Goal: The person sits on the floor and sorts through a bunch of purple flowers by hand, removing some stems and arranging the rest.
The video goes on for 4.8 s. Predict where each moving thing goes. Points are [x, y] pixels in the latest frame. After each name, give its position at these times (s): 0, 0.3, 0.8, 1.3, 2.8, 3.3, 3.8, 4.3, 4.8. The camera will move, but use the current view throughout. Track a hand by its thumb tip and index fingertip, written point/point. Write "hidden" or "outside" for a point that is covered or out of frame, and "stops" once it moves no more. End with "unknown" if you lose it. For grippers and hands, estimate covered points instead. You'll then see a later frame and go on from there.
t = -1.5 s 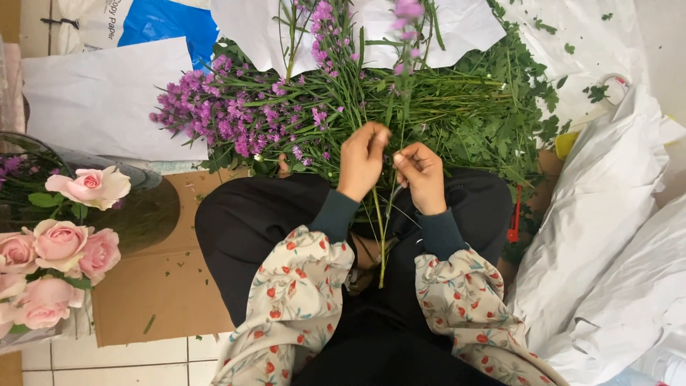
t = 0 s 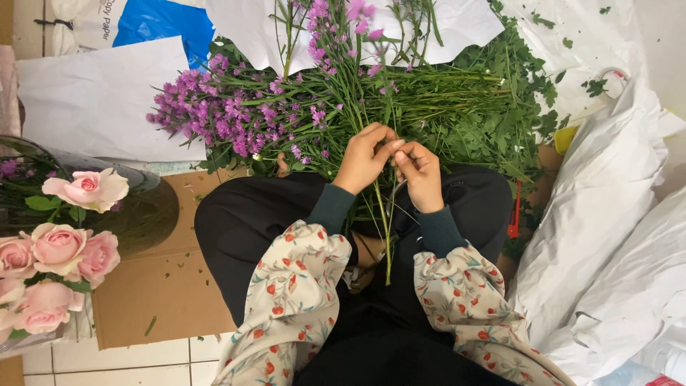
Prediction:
branching purple flower stem: [371, 129] [369, 128] [369, 124] [365, 109] stops
left hand: [396, 140]/[397, 143] [387, 148]/[377, 154] [370, 142]/[365, 141] [370, 151]/[368, 148] [377, 149]/[374, 146] [374, 148]/[372, 145] [370, 144]/[369, 142] [371, 145]/[371, 144] [364, 142]/[362, 141]
right hand: [399, 151]/[395, 157] [399, 149]/[394, 151] [395, 152]/[395, 143] [369, 113]/[369, 103] [372, 133]/[382, 137] [384, 134]/[372, 114] [395, 162]/[391, 164] [370, 126]/[366, 118] [410, 118]/[408, 119]

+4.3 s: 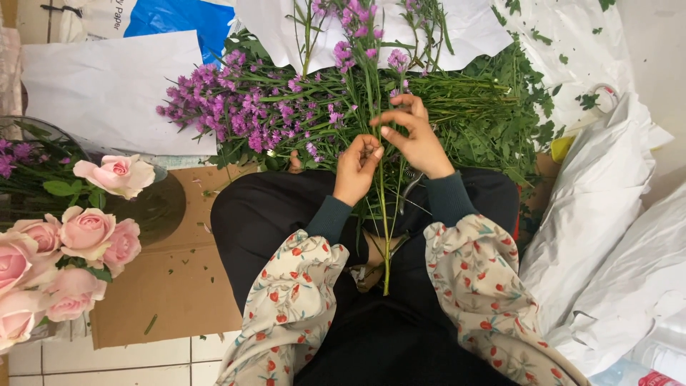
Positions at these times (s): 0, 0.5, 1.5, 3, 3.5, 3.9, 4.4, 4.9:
branching purple flower stem: [374, 118] [372, 118] [368, 120] [393, 100] [382, 97] [381, 94] [377, 92] [369, 87]
left hand: [378, 149]/[378, 148] [371, 147]/[369, 146] [367, 152]/[364, 151] [378, 145]/[394, 140] [375, 154]/[382, 148] [368, 164]/[371, 154] [371, 161]/[374, 148] [368, 162]/[365, 149]
right hand: [380, 131]/[376, 123] [417, 125]/[415, 126] [397, 137]/[399, 139] [393, 190]/[393, 199] [401, 160]/[405, 158] [378, 138]/[386, 132] [378, 140]/[375, 140] [375, 143]/[372, 116]

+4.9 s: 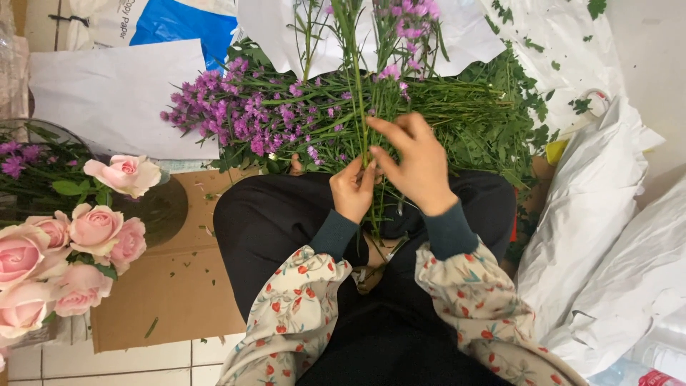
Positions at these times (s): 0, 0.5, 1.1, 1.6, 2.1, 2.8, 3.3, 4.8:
branching purple flower stem: [367, 94] [372, 93] [373, 96] [376, 96] [373, 97] [375, 96] [379, 92] [381, 84]
left hand: [366, 167]/[363, 155] [372, 171]/[372, 159] [373, 171]/[376, 161] [376, 178]/[377, 167] stops
right hand: [373, 147]/[370, 121] [365, 132]/[363, 133] [402, 142]/[409, 152] [397, 87]/[394, 90] [380, 118]/[384, 87] [403, 142]/[419, 158] [372, 69]/[383, 55] [363, 99]/[366, 105]

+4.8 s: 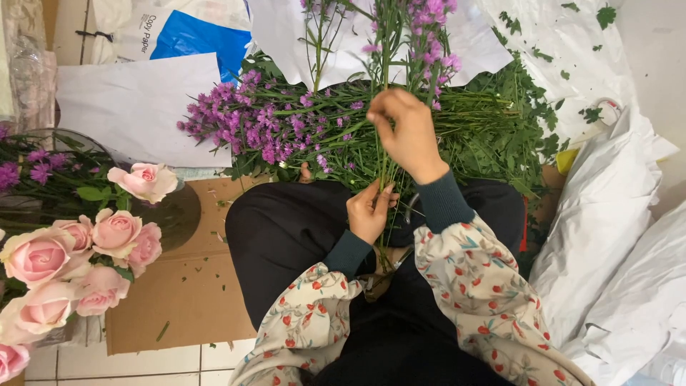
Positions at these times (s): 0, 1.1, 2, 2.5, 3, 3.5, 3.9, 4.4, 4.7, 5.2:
branching purple flower stem: [388, 99] [390, 100] [378, 106] [378, 110] [378, 110] [381, 111] [384, 110] [381, 111] [383, 109] [388, 110]
right hand: [370, 113]/[374, 119] [399, 60]/[413, 35] [410, 164]/[421, 169] [429, 134]/[425, 136] [394, 154]/[396, 150] [403, 148]/[402, 153] [400, 148]/[398, 153] [396, 165]/[396, 175] [410, 145]/[406, 140] [426, 114]/[419, 117]

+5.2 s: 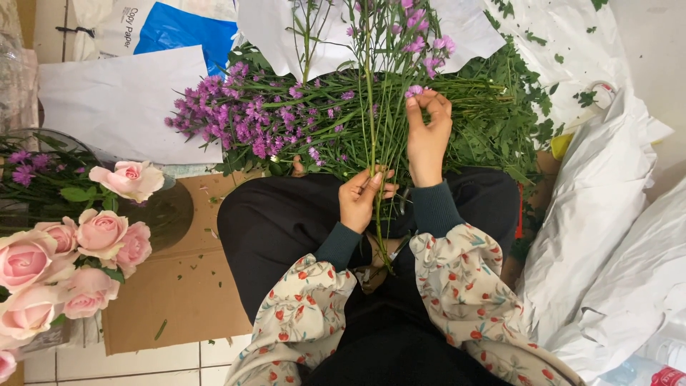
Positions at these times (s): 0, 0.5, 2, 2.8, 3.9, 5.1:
branching purple flower stem: [378, 96] [380, 96] [378, 95] [372, 96] [371, 96] [302, 109]
left hand: [379, 174]/[383, 164] [379, 176]/[383, 168] [370, 174]/[375, 163] [368, 173]/[374, 166] [366, 172]/[372, 165] [351, 129]/[352, 129]
right hand: [417, 100]/[410, 103] [401, 130]/[409, 139] [399, 112]/[401, 111] [397, 134]/[409, 122] [382, 176]/[384, 187] [467, 145]/[457, 135]

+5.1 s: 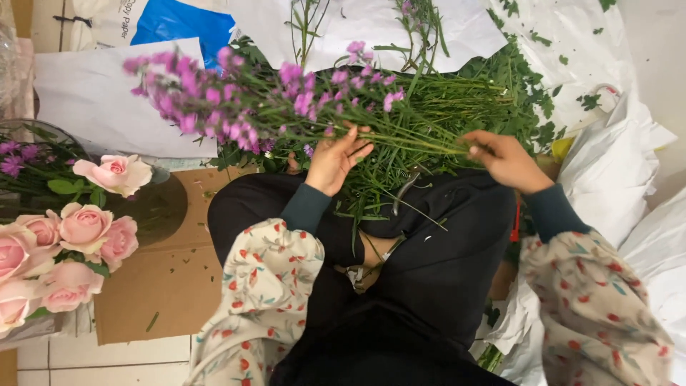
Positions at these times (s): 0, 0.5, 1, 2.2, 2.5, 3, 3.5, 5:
branching purple flower stem: [305, 109] [324, 119] [323, 113] [323, 117] [320, 118] [322, 117] [323, 118] [326, 109]
left hand: [354, 131]/[355, 131] [363, 131]/[358, 135] [355, 137]/[346, 127] [351, 133]/[355, 124] [342, 128]/[351, 124] [344, 128]/[351, 128] [344, 130]/[351, 128] [350, 138]/[340, 113]
right hand: [470, 150]/[460, 139] [383, 147]/[382, 137] [395, 130]/[390, 126] [399, 126]/[400, 131] [417, 123]/[415, 128] [392, 139]/[392, 139] [391, 141]/[385, 136] [409, 130]/[395, 122]

